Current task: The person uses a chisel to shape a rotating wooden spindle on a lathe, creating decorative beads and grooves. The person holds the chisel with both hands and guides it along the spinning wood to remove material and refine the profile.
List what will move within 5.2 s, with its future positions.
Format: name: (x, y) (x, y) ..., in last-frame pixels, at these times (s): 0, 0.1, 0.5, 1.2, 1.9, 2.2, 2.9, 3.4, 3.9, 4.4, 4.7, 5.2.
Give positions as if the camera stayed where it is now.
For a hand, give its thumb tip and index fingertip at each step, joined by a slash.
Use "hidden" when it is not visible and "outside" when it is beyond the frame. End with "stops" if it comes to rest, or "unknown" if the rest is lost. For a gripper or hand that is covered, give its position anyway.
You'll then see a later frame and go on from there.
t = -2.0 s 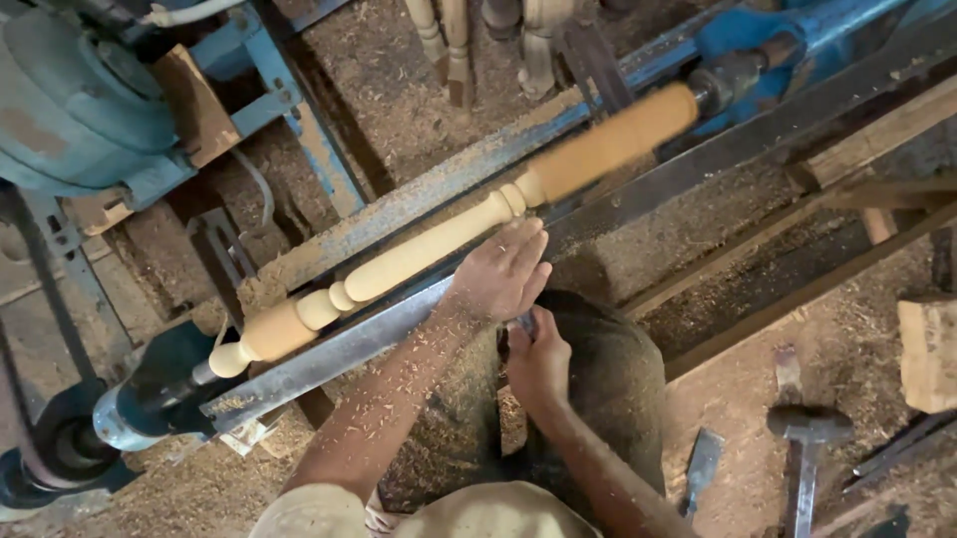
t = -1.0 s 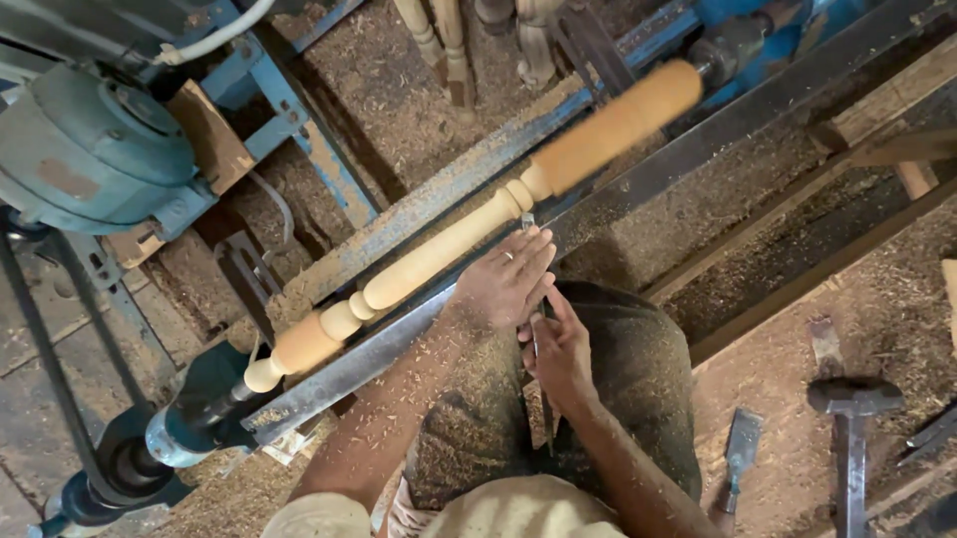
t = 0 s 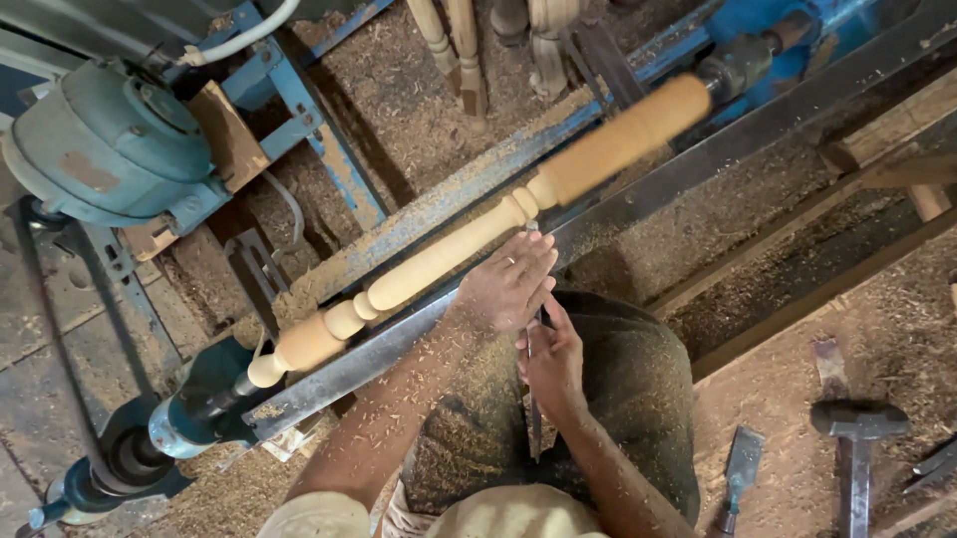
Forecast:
narrow steel skew chisel: (534, 336) (534, 337) (535, 335) (535, 337) (546, 334) (569, 315) (593, 293) (562, 317) (544, 337) (578, 312) (599, 297) (623, 272)
left hand: (548, 286)/(549, 252) (548, 284)/(548, 249) (549, 283)/(547, 247) (547, 286)/(546, 251) (550, 288)/(549, 251) (553, 295)/(557, 249) (557, 305)/(565, 249) (556, 297)/(555, 250) (557, 294)/(555, 252) (560, 302)/(562, 249) (558, 306)/(566, 249) (559, 307)/(571, 247)
right hand: (531, 326)/(535, 288) (531, 328)/(534, 287) (531, 325)/(537, 288) (529, 322)/(531, 287) (545, 326)/(548, 293) (567, 319)/(562, 287) (597, 304)/(584, 275) (564, 324)/(558, 292) (540, 329)/(542, 298) (577, 321)/(568, 290) (603, 305)/(591, 273) (620, 276)/(597, 251)

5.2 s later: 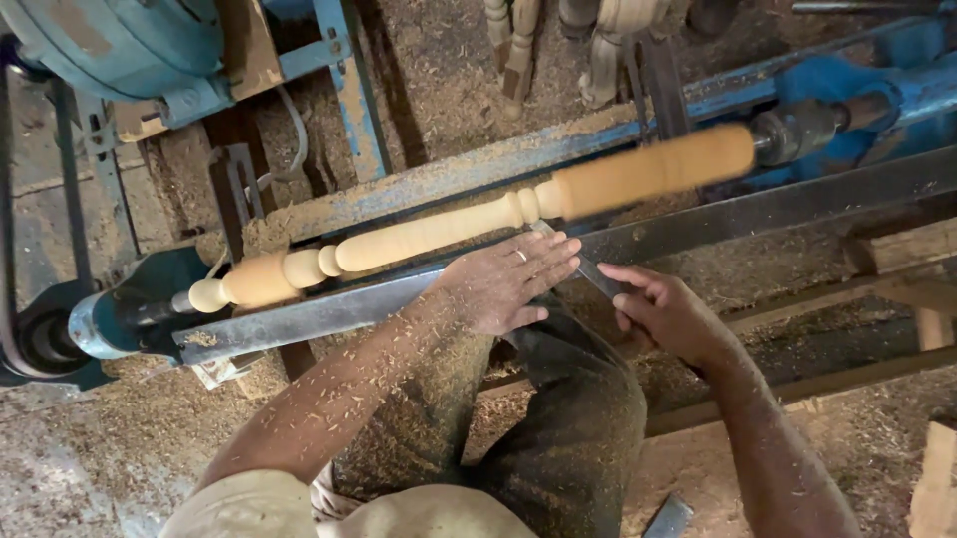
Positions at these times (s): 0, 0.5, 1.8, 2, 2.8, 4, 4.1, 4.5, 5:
narrow steel skew chisel: (622, 297) (577, 321) (533, 347) (522, 345) (502, 341) (545, 328) (548, 327) (567, 320) (607, 304)
left hand: (546, 315)/(575, 257) (547, 311)/(563, 252) (543, 301)/(554, 259) (544, 299)/(552, 255) (547, 291)/(552, 255) (544, 304)/(555, 255) (546, 304)/(558, 254) (545, 310)/(561, 254) (544, 311)/(570, 255)
right hand: (618, 302)/(602, 268) (576, 328)/(572, 293) (531, 327)/(539, 296) (521, 327)/(529, 300) (502, 334)/(515, 305) (543, 334)/(548, 303) (548, 333)/(551, 302) (564, 326)/(563, 293) (604, 310)/(593, 276)

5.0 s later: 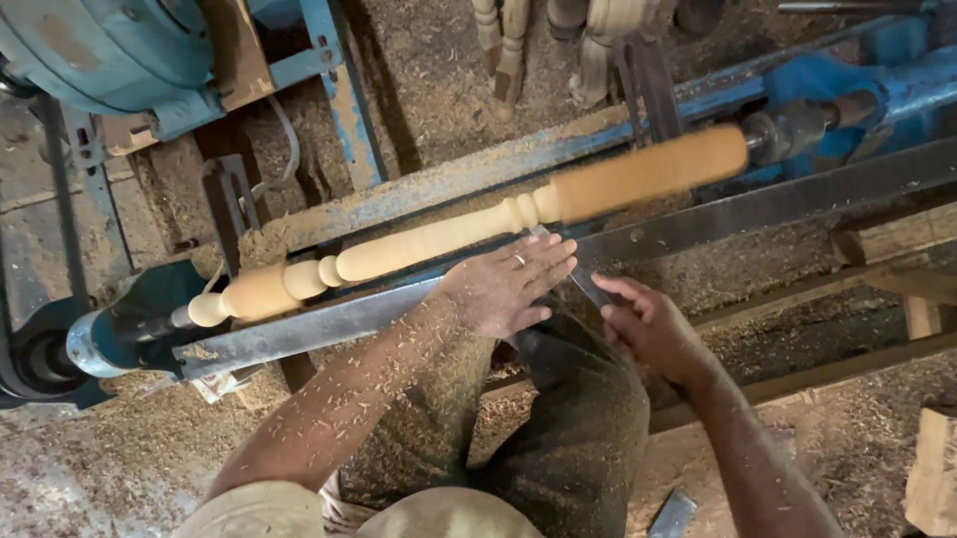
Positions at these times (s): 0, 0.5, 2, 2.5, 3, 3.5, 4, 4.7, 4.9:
narrow steel skew chisel: (609, 306) (609, 301) (568, 314) (562, 314) (512, 328) (544, 320) (592, 291) (550, 318) (536, 320)
left hand: (546, 315)/(570, 258) (548, 315)/(578, 262) (531, 311)/(549, 262) (537, 307)/(549, 254) (534, 298)/(537, 258) (533, 304)/(544, 253) (534, 301)/(553, 248) (536, 304)/(542, 248) (534, 303)/(538, 251)
right hand: (605, 313)/(594, 279) (610, 303)/(608, 321) (569, 322)/(565, 309) (565, 319)/(564, 302) (504, 334)/(508, 307) (546, 331)/(539, 315) (595, 298)/(588, 288) (547, 324)/(546, 311) (535, 328)/(534, 312)

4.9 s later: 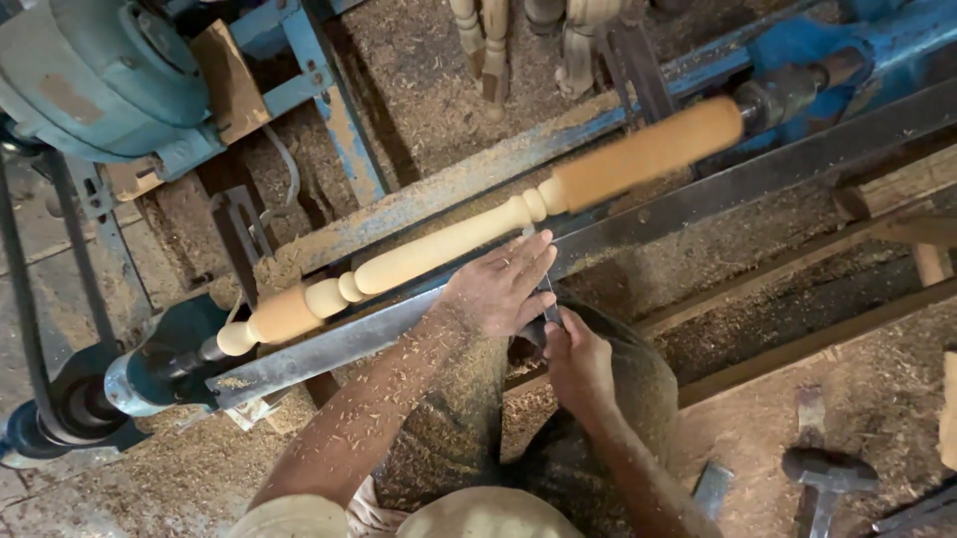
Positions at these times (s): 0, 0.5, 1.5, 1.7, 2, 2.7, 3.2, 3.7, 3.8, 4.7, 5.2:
narrow steel skew chisel: (552, 317) (532, 328) (575, 330) (575, 332) (570, 334) (573, 330) (577, 344) (549, 260) (507, 305) (556, 337) (552, 336)
left hand: (548, 301)/(546, 249) (545, 295)/(541, 253) (528, 308)/(562, 270) (532, 303)/(560, 268) (534, 300)/(563, 267) (538, 295)/(564, 257) (556, 323)/(575, 291) (543, 287)/(550, 277) (518, 293)/(531, 281) (571, 296)/(578, 263) (569, 295)/(577, 260)
right hand: (551, 326)/(548, 310) (526, 330)/(533, 309) (581, 354)/(571, 363) (573, 364)/(581, 347) (584, 355)/(568, 354) (583, 355)/(575, 324) (586, 369)/(575, 338) (535, 333)/(541, 312) (545, 322)/(548, 306) (544, 361)/(563, 326) (539, 363)/(558, 328)

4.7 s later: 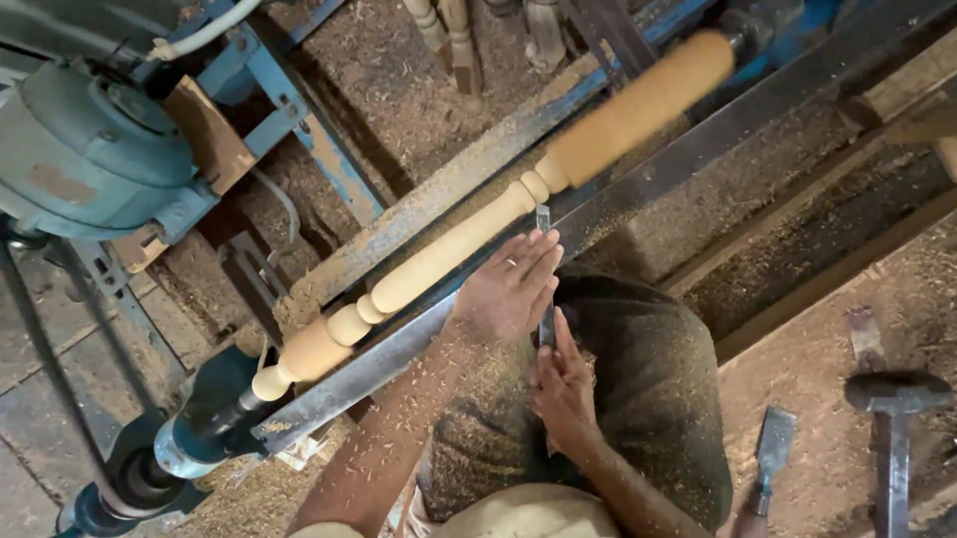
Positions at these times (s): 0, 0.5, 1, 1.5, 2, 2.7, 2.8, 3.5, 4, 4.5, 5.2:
narrow steel skew chisel: (547, 326) (543, 324) (544, 331) (572, 322) (604, 300) (607, 293) (599, 303) (554, 337) (643, 332) (676, 308) (839, 402)
left hand: (552, 283)/(553, 248) (551, 281)/(552, 246) (549, 287)/(550, 250) (557, 294)/(559, 247) (559, 296)/(570, 244) (562, 296)/(569, 243) (561, 295)/(565, 244) (564, 291)/(555, 250) (610, 322)/(627, 297) (598, 330)/(608, 288) (533, 354)/(530, 326)
right hand: (541, 352)/(555, 313) (537, 355)/(552, 316) (541, 361)/(553, 317) (586, 354)/(587, 310) (629, 330)/(618, 287) (631, 327)/(615, 282) (620, 337)/(610, 294) (550, 361)/(560, 316) (667, 357)/(653, 309) (685, 359)/(691, 318) (700, 454)/(695, 449)

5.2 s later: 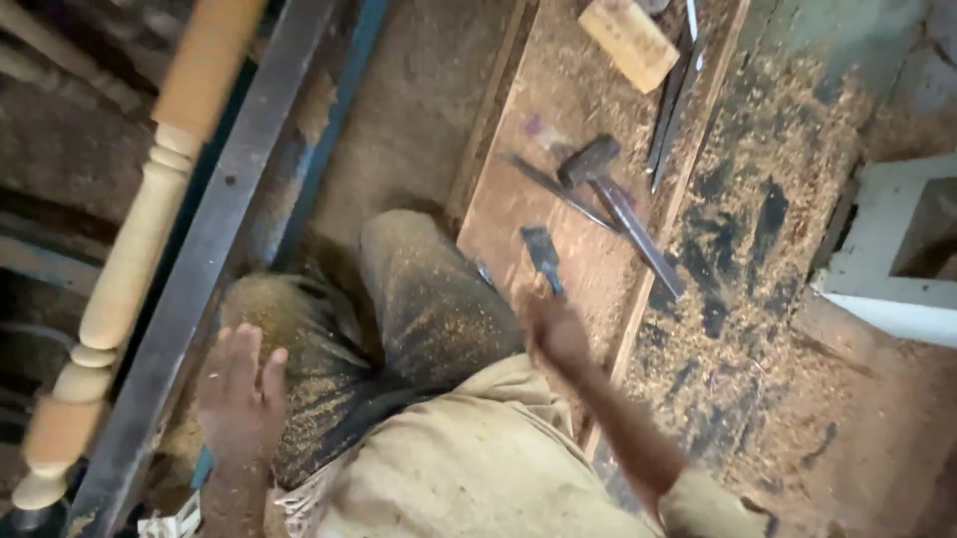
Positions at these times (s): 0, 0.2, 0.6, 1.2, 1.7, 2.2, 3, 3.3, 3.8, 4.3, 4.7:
long flat round-nosed chisel: (486, 276) (488, 291) (482, 255) (339, 278) (351, 292) (344, 298) (346, 293) (347, 293) (349, 292) (349, 282) (343, 295)
left hand: (283, 350)/(261, 329) (307, 337)/(289, 313) (357, 276)/(347, 248) (278, 320)/(261, 275) (277, 289)/(264, 243) (274, 292)/(263, 241) (277, 288)/(259, 240) (275, 290)/(257, 240) (279, 289)/(262, 241) (275, 281)/(255, 243) (271, 286)/(253, 242)
right hand: (539, 311)/(535, 309) (510, 338)/(506, 320) (468, 270)/(469, 241) (371, 302)/(365, 315) (387, 325)/(379, 291) (380, 322)/(363, 313) (376, 324)/(365, 286) (380, 320)/(369, 284) (375, 320)/(360, 286) (383, 304)/(365, 274) (372, 326)/(361, 290)

